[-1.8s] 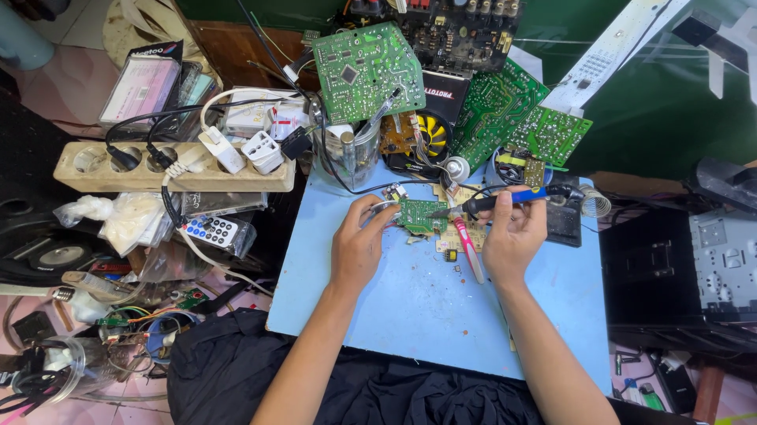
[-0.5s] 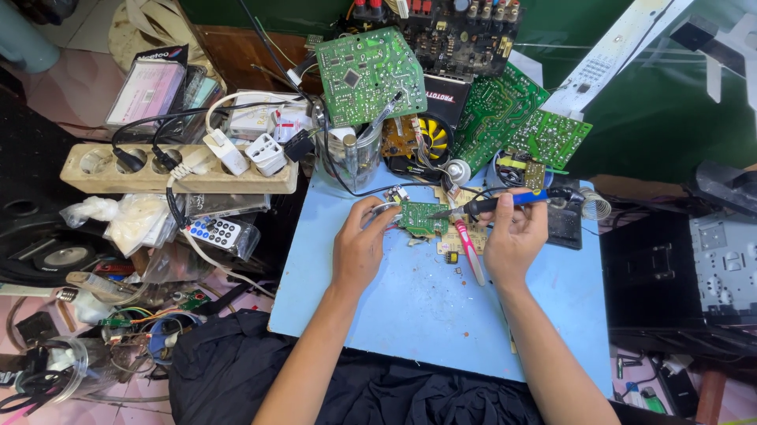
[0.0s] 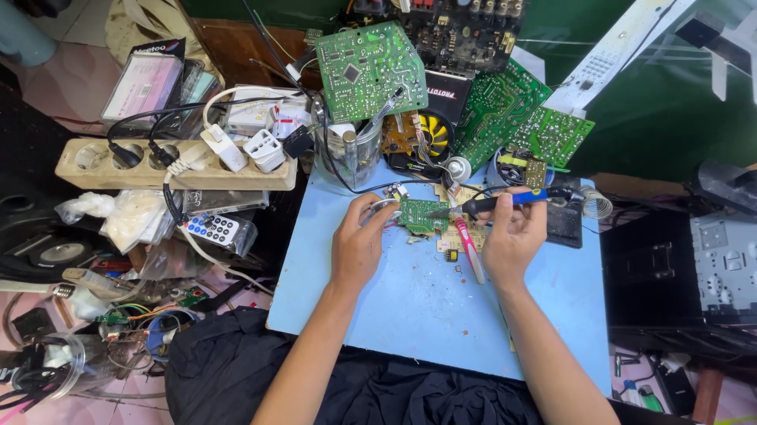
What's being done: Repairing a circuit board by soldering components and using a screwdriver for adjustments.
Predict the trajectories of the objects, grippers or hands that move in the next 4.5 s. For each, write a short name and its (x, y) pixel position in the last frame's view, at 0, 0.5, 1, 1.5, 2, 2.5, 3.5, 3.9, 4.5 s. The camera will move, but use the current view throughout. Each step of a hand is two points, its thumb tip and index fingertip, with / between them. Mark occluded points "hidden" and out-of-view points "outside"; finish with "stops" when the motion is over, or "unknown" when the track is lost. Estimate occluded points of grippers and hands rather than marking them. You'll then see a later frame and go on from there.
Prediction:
blue and black soldering iron: (511, 198) (520, 200) (519, 200) (521, 197) (515, 198) (517, 198) (513, 195) (509, 191) (576, 154)
left hand: (385, 216)/(395, 207) (385, 218)/(398, 204) (379, 212)/(382, 195) (377, 213)/(384, 201) (374, 216)/(393, 207) (381, 217)/(396, 208) (376, 210)/(382, 199) (372, 208)/(372, 197) (362, 210)/(364, 197)
right hand: (507, 195)/(507, 191) (519, 194)/(517, 190) (504, 194)/(520, 189) (506, 193)/(522, 190) (499, 193)/(516, 190) (498, 193)/(515, 189) (492, 192)/(508, 187) (487, 193)/(501, 178) (563, 176)/(553, 154)

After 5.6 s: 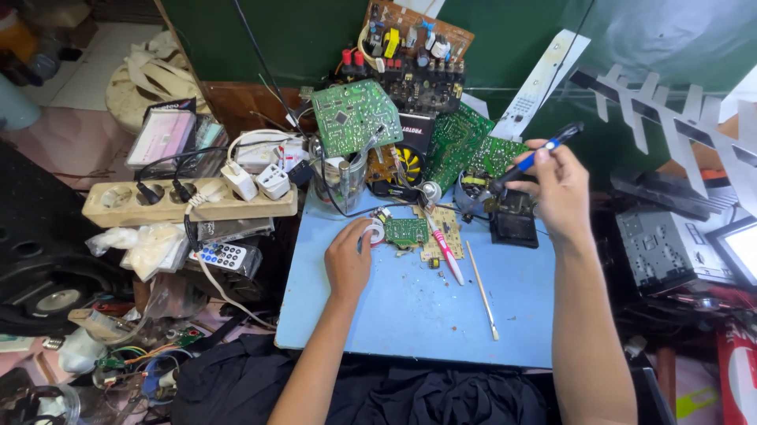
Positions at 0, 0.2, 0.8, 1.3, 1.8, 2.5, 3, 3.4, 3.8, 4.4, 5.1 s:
blue and black soldering iron: (529, 162) (513, 159) (509, 175) (508, 176) (507, 178) (507, 179) (520, 180) (583, 156) (580, 165) (562, 216) (548, 212)
left hand: (370, 232)/(370, 222) (373, 230)/(370, 216) (519, 179)/(514, 170) (512, 176)/(506, 176) (505, 178)/(506, 174) (511, 175)/(508, 178) (515, 187)/(510, 179) (409, 195)/(412, 194) (371, 207)/(374, 207) (360, 216)/(359, 212) (363, 216)/(358, 213)
right hand: (543, 151)/(530, 143) (516, 151)/(513, 144) (502, 176)/(497, 174) (503, 178)/(494, 186) (497, 182)/(493, 188) (499, 181)/(497, 183) (524, 181)/(522, 161) (582, 163)/(576, 142) (574, 166)/(575, 151) (557, 213)/(565, 212) (545, 217)/(561, 206)

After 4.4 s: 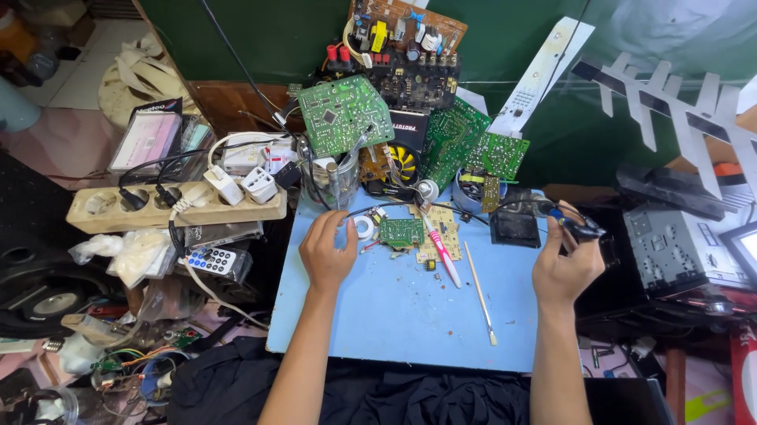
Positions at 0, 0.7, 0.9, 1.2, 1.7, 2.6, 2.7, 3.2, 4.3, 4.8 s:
small green circuit board: (400, 233) (400, 233) (400, 233) (400, 233) (412, 228) (386, 222) (389, 221) (396, 222) (384, 213) (398, 217)
pink and white toothbrush: (440, 247) (440, 247) (440, 247) (440, 247) (438, 241) (422, 220) (428, 230) (439, 227) (445, 220) (448, 220)
left hand: (349, 218)/(347, 215) (352, 218)/(347, 215) (356, 219)/(351, 216) (385, 234)/(372, 217) (414, 245)/(407, 215) (403, 243)/(359, 192) (403, 243)/(359, 191) (406, 246)/(365, 192) (395, 228)/(347, 199) (408, 240)/(377, 209)
right hand: (554, 215)/(563, 214) (543, 218)/(560, 207) (544, 243)/(570, 246) (439, 259)/(449, 250) (440, 253)/(442, 244) (421, 228)/(421, 225) (423, 237)/(423, 231) (432, 235)/(432, 227) (423, 238)/(437, 226) (433, 225)/(444, 218)

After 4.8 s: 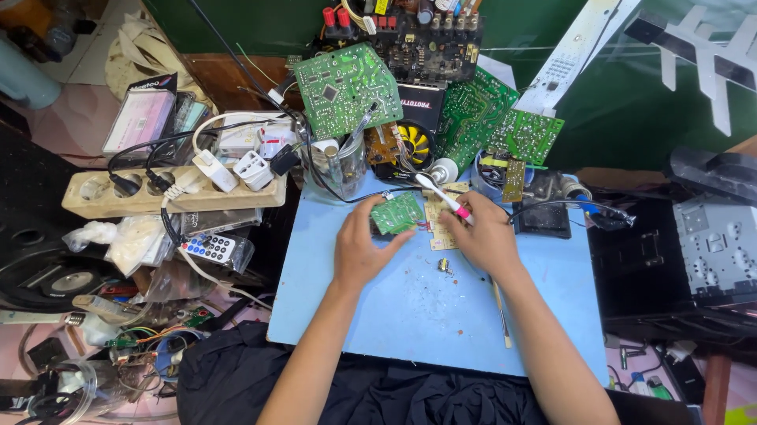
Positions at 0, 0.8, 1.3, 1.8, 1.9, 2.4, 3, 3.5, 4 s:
pink and white toothbrush: (460, 211) (451, 227) (451, 214) (452, 227) (452, 226) (458, 232) stops
thin wooden paintbrush: (500, 307) (500, 307) (500, 307) (500, 307) (500, 307) (492, 302) (448, 236) (399, 162) (436, 161)
left hand: (413, 233)/(379, 199) (413, 240)/(385, 194) (413, 238)/(384, 193) (404, 235)/(374, 193) (403, 234)/(373, 193) (402, 233)/(373, 194) (400, 234)/(370, 189) (407, 235)/(369, 185) (404, 226)/(372, 203)
right hand: (443, 217)/(456, 208) (437, 219)/(456, 234) (446, 216)/(448, 209) (473, 256)/(481, 247) (478, 265)/(484, 251) (486, 271)/(497, 255) (431, 219)/(439, 210) (402, 174)/(401, 163) (420, 177)/(424, 164)

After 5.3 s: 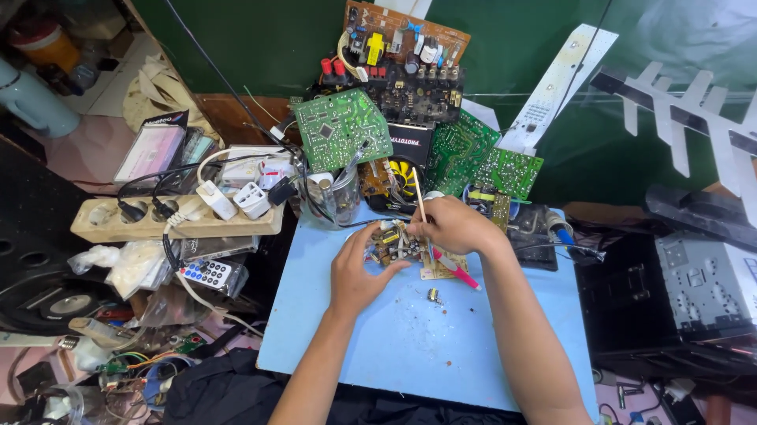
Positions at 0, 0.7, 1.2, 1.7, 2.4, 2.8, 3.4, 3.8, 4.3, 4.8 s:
small green circuit board: (394, 242) (401, 251) (383, 270) (408, 244) (383, 268) (382, 263) (384, 257) (386, 244) (381, 232) (386, 239)
thin wooden paintbrush: (420, 203) (417, 211) (417, 236) stops
clear-handled screwdriver: (328, 195) (328, 195) (328, 195) (328, 195) (327, 191) (328, 186) (314, 182) (374, 180) (447, 170) (413, 188)
left hand: (408, 260)/(378, 221) (405, 263)/(398, 239) (395, 261)/(387, 245) (388, 267)/(381, 255) (393, 264)/(385, 250) (395, 261)/(382, 252) (396, 258)/(385, 240) (399, 253)/(389, 231) (389, 241)/(369, 226) (395, 247)/(375, 231)
right hand: (407, 227)/(415, 234) (426, 238)/(426, 221) (339, 208)/(352, 200) (317, 201)/(337, 201) (316, 202)/(321, 180) (315, 200)/(325, 182) (306, 194)/(316, 172) (367, 178)/(387, 160) (430, 155)/(441, 157) (398, 188)/(413, 171)

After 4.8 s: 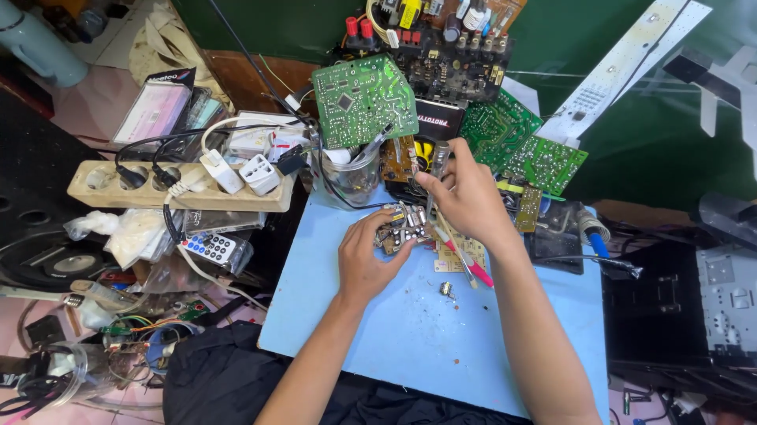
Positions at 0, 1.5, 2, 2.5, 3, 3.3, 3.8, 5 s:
clear-handled screwdriver: (436, 174) (442, 179) (448, 179) (421, 193) (411, 196) (411, 204) (415, 203) (408, 206)
left hand: (412, 238)/(392, 219) (407, 235)/(381, 216) (408, 236)/(384, 218) (421, 251)/(402, 224) (418, 253)/(397, 220) stops
right hand: (422, 175)/(440, 156) (436, 176)/(436, 166) (438, 178)/(439, 166) (415, 197)/(412, 184) (406, 201)/(405, 189) (408, 209)/(400, 201) (410, 210)/(400, 202) (402, 216)/(397, 209)

